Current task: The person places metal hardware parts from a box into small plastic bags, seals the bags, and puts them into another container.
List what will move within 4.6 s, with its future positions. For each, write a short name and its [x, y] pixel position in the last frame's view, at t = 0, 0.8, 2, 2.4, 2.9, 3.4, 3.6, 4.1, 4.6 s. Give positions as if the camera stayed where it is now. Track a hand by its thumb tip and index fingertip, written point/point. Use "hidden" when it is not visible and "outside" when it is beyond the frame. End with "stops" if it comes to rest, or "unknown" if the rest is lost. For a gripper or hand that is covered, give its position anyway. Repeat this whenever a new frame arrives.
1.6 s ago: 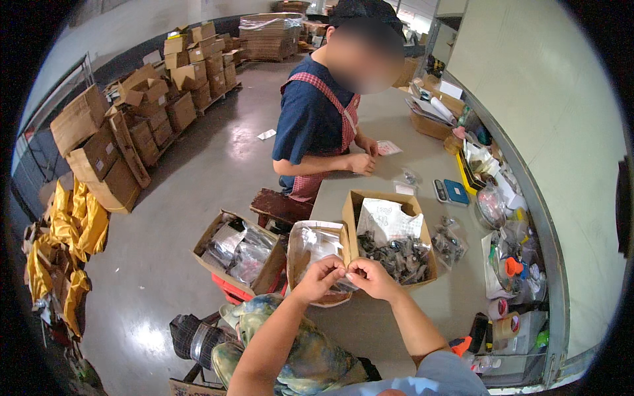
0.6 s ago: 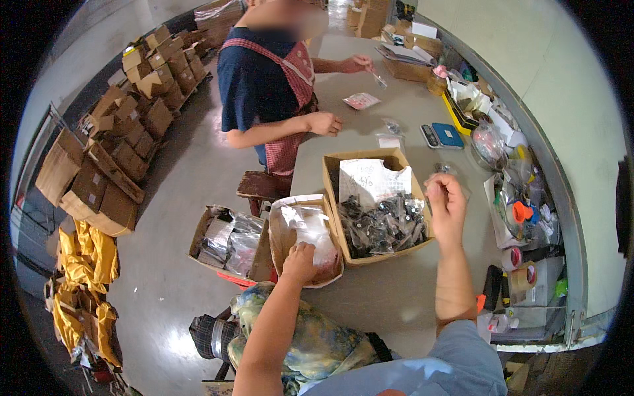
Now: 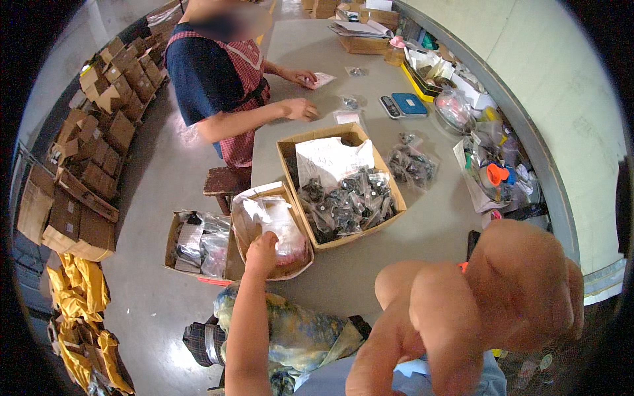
small clear zip bag: hidden [281, 256] [287, 254] [296, 245] [296, 247] hidden hidden hidden hidden
packet of dark metal parts: hidden hidden hidden hidden hidden hidden hidden [359, 133] [341, 167]
left hand: [273, 241]/[274, 241] [279, 238]/[291, 234] [287, 240]/[283, 240] [300, 252]/[292, 224] [303, 248]/[295, 235] [306, 244]/[299, 232] [308, 247]/[301, 233] [304, 241]/[299, 232] [318, 266]/[315, 241]
right hand: [564, 333]/[557, 351] [281, 250]/[277, 225] [289, 253]/[285, 238] [300, 272]/[297, 256] [382, 180]/[385, 173] [360, 133]/[360, 130] [361, 156]/[364, 156] [360, 141]/[364, 136] [309, 255]/[297, 254]

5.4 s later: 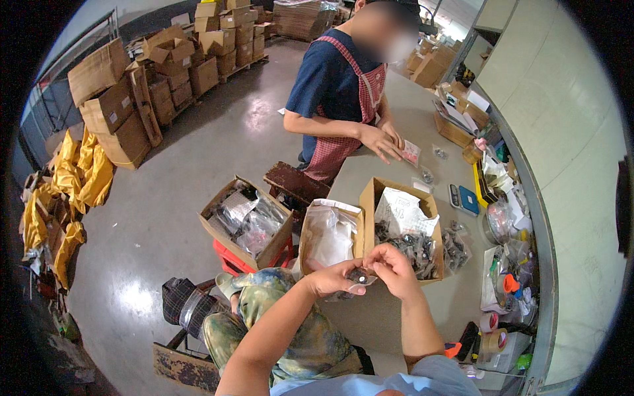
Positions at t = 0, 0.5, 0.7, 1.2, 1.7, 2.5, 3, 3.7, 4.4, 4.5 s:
small clear zip bag: [350, 285] [349, 287] [349, 286] [352, 281] [356, 275] [355, 275] [353, 270] hidden hidden hidden
left hand: [366, 292]/[376, 267] [365, 295]/[378, 273] [366, 295]/[378, 272] [363, 293]/[377, 265] [363, 271]/[367, 253] [361, 262]/[359, 263] [352, 255]/[352, 257] [329, 267]/[325, 262] [347, 266]/[342, 260] [349, 259]/[347, 257]
right hand: [371, 268]/[368, 258] [376, 260]/[378, 259] [376, 263]/[377, 262] [371, 273]/[368, 270] [367, 274]/[369, 270] [364, 270]/[367, 268] [370, 272]/[374, 271] [431, 251]/[432, 254] [367, 254]/[367, 252] [376, 250]/[377, 251]

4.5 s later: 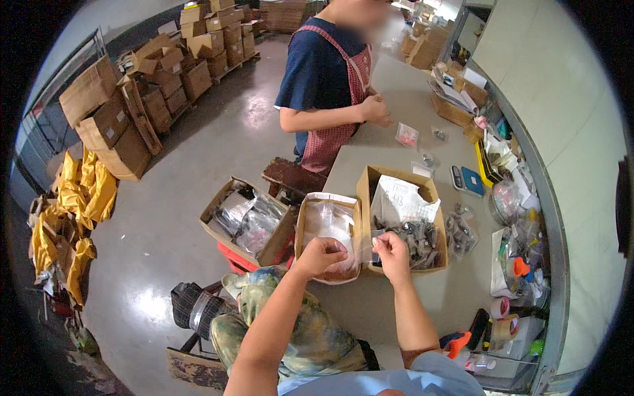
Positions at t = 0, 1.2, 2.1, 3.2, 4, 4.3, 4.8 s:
small clear zip bag: [359, 253] [343, 259] [354, 263] [351, 261] [344, 255] [349, 259] [342, 282]
packet of dark metal parts: hidden hidden hidden hidden [419, 197] [410, 208] [352, 269]
left hand: [345, 254]/[343, 251] [347, 250]/[340, 248] [353, 269]/[358, 245] [357, 268]/[355, 253] [353, 252]/[344, 238] [359, 263]/[356, 247] [357, 287]/[366, 264]
right hand: [373, 242]/[374, 243] [352, 257]/[353, 248] [346, 289]/[348, 274] [427, 182]/[429, 184] [424, 199]/[423, 196] [418, 200]/[413, 196] [353, 253]/[348, 239]

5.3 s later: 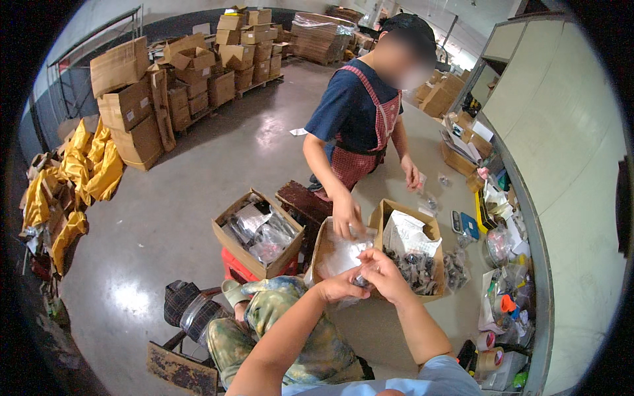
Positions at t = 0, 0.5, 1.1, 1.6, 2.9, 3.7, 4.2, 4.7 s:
small clear zip bag: [351, 292] [353, 295] [352, 293] [366, 283] [362, 279] [375, 294] [369, 288] [365, 285]
left hand: [367, 296]/[378, 270] [364, 296]/[380, 265] [354, 294]/[371, 255] [368, 271]/[372, 267] [360, 265]/[359, 267] [373, 282]/[374, 285] [369, 282]/[370, 284] [367, 274]/[367, 277]
right hand: [364, 269]/[363, 257] [366, 293]/[362, 288] [364, 289]/[363, 284] [377, 278]/[379, 274] [377, 284]/[380, 284] [388, 287]/[388, 287] [375, 287]/[382, 280] [374, 281]/[372, 277]

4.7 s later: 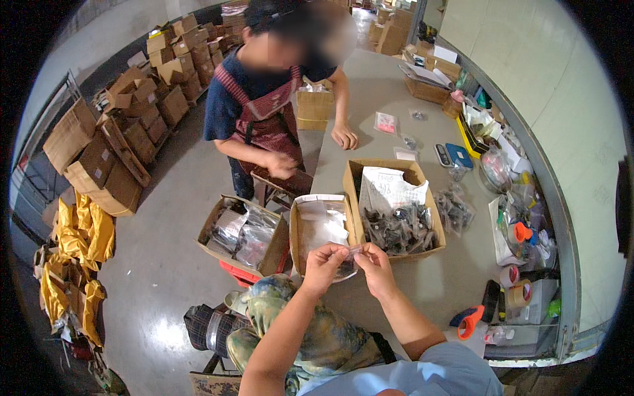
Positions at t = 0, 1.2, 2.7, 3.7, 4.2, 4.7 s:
left hand: [346, 251]/[348, 254] [349, 254]/[351, 257] [323, 255]/[321, 253] [339, 250]/[338, 252] [336, 242]/[342, 239] [340, 249]/[339, 249]
right hand: [357, 256]/[354, 252] [355, 256]/[356, 255] [389, 245]/[391, 243] [353, 255]/[355, 231] [358, 242]/[359, 237] [357, 245]/[361, 234]

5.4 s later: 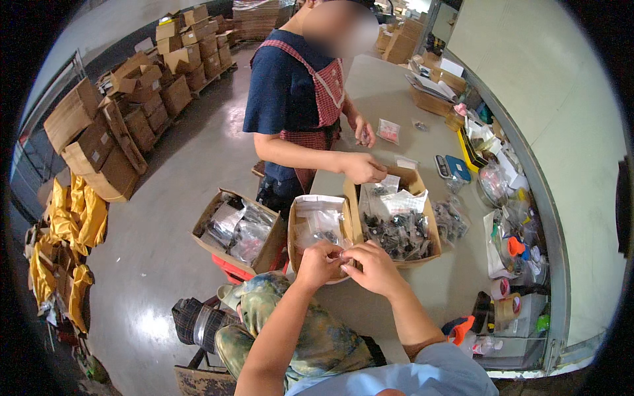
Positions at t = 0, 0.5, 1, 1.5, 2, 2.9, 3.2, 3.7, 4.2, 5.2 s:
small clear zip bag: [343, 263] [345, 267] [346, 265] [350, 259] [350, 261] [336, 276] [340, 274] [335, 279] [332, 285] [346, 268]
packet of dark metal parts: hidden hidden hidden hidden hidden [345, 258] [364, 244] [343, 265] [333, 291] [342, 271]
left hand: [344, 259]/[340, 252] [346, 274]/[345, 258] [348, 271]/[346, 256] [351, 269]/[349, 253] [355, 268]/[351, 253] [358, 275]/[361, 257] [359, 275]/[362, 258] [353, 279]/[362, 256] [350, 272]/[363, 249] [345, 251]/[347, 254]
right hand: [346, 269]/[346, 260] [362, 256]/[361, 251] [405, 220]/[410, 218] [410, 188]/[411, 189] [409, 201]/[409, 199] [351, 257]/[353, 252] [359, 229]/[354, 220] [355, 257]/[349, 255] [337, 275]/[338, 267] [356, 259]/[358, 258]

